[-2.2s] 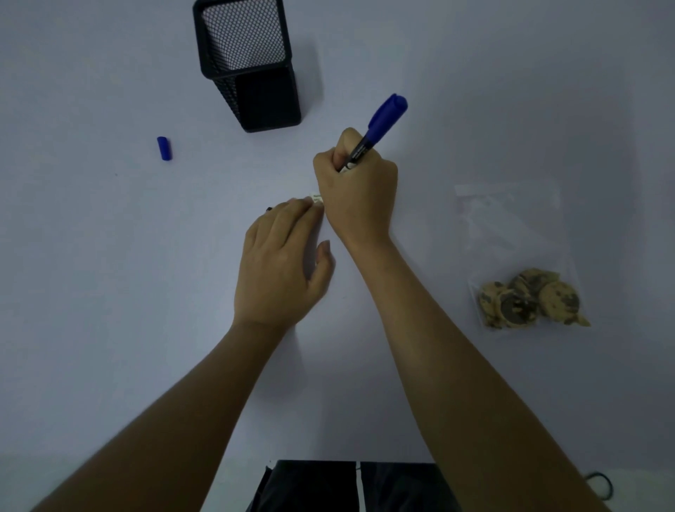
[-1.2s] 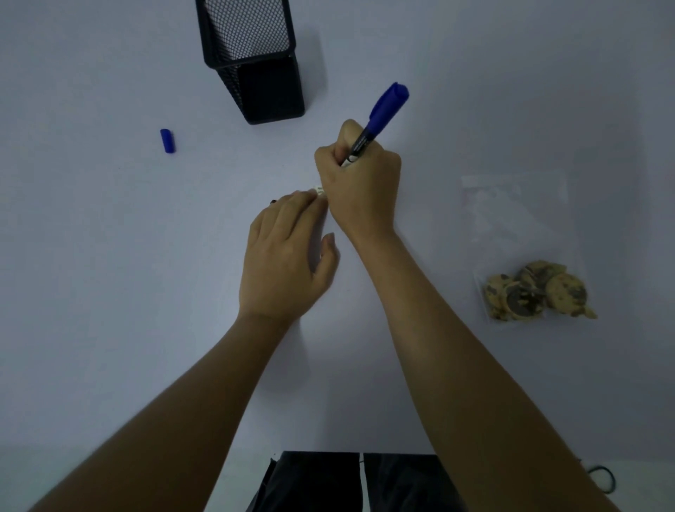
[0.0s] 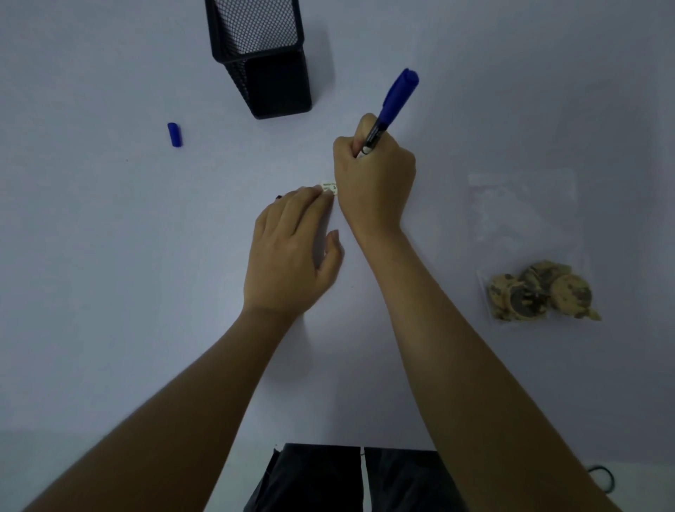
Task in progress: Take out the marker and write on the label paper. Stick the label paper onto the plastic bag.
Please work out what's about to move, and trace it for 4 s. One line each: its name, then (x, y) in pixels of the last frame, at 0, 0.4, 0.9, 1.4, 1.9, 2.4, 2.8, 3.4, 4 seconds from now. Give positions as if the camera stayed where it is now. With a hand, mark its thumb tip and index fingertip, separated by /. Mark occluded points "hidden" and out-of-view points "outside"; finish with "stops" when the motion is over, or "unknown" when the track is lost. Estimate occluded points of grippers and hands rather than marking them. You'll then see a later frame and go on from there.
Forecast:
blue marker pen: (376, 133) (433, 104) (427, 119) (460, 118) (488, 154) (399, 7) outside outside outside
small blue marker cap: (174, 134) (174, 134) (174, 134) (174, 134) (172, 134) outside outside hidden hidden
left hand: (334, 230)/(323, 193) (332, 232)/(320, 192) (339, 238)/(325, 198) (336, 236)/(318, 189) (178, 136)/(155, 129) (65, 10)/outside unknown
right hand: (350, 136)/(354, 157) (367, 133)/(388, 147) (370, 138)/(387, 146) (390, 118)/(404, 142) (416, 132)/(393, 146) outside unknown

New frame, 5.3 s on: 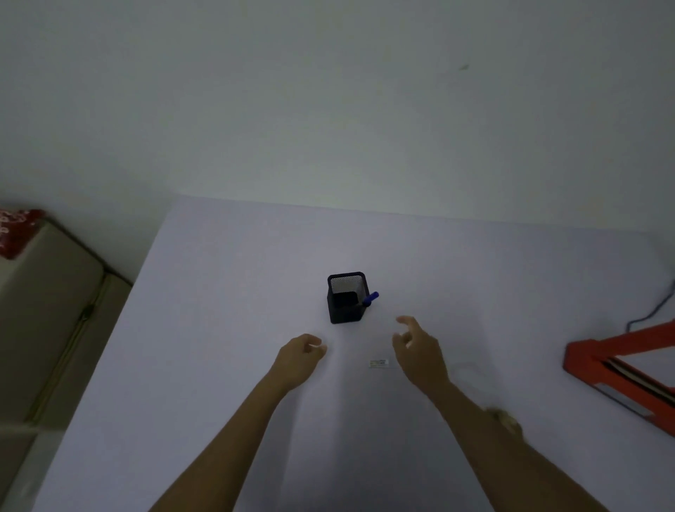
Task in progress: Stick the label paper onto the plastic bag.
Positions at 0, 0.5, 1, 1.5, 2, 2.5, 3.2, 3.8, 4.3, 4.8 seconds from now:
white written label sticker: (379, 363) (379, 363) (388, 359) hidden hidden hidden (459, 352) (481, 367) (499, 361) (507, 388)
white label backing paper: hidden hidden hidden hidden hidden hidden (370, 361) (341, 374) stops
left hand: (324, 345)/(319, 342) (361, 359)/(357, 356) (376, 351)/(379, 353) (408, 313)/(416, 310) (433, 323)/(433, 319) (436, 330)/(436, 326) (364, 360)/(371, 363) (435, 363)/(444, 362) (484, 358)/(493, 359) (495, 388)/(493, 388)
right hand: (397, 335)/(397, 320) (396, 390)/(392, 355) (396, 382)/(396, 352) (415, 319)/(406, 316) (445, 332)/(440, 327) (448, 338)/(446, 348) (468, 344)/(453, 346) (493, 364)/(484, 372) (501, 370)/(485, 360) (510, 389)/(509, 393)

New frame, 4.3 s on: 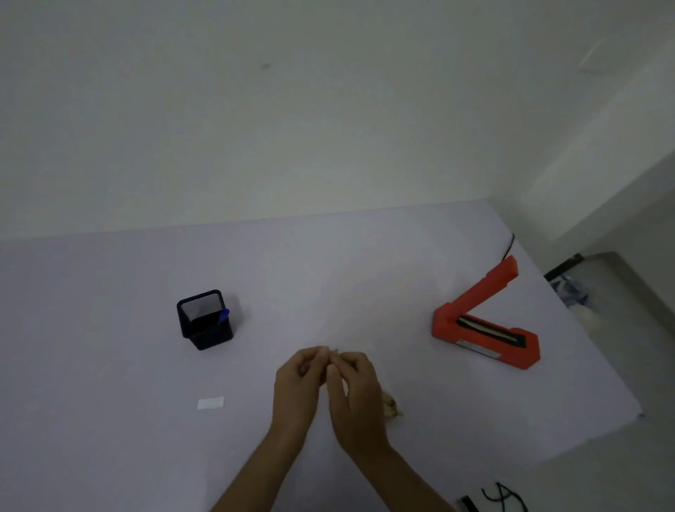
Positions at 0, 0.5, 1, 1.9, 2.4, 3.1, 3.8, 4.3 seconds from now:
white written label sticker: (332, 354) (368, 374) (353, 375) stops
left hand: (323, 353)/(333, 351) (362, 374)/(361, 373) (339, 367)/(338, 372) (350, 374)/(341, 374) (349, 375)/(340, 374) (351, 377)/(339, 374) stops
right hand: (331, 363)/(324, 355) (374, 370)/(375, 374) (360, 371)/(361, 372) (359, 371)/(361, 370) (367, 367)/(376, 361) (366, 372)/(377, 362) (366, 368)/(379, 361) (362, 368)/(376, 360)

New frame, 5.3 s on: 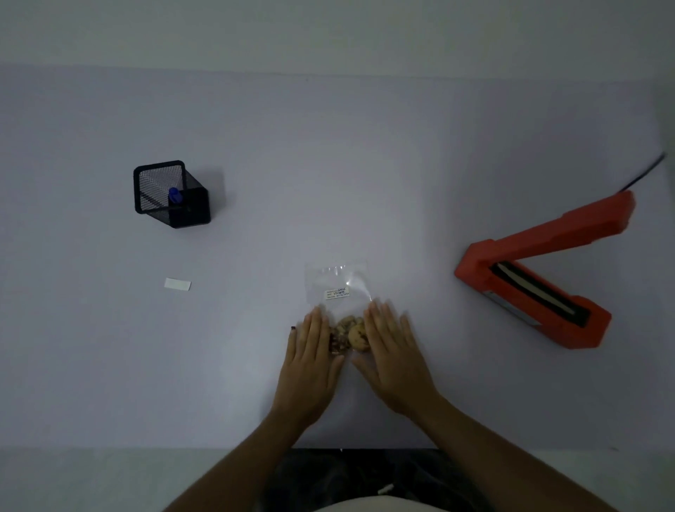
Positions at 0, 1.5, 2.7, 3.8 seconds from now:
clear plastic bag of snacks: (344, 318) (324, 165) stops
red heat sealer: (536, 291) (536, 291) (554, 289) (515, 175)
left hand: (339, 352)/(322, 317) (316, 310)/(294, 287) (513, 292)/(508, 232) (481, 200)/(474, 152)
right hand: (354, 351)/(369, 309) (344, 327)/(367, 296) (590, 342)/(602, 316) (554, 215)/(575, 168)

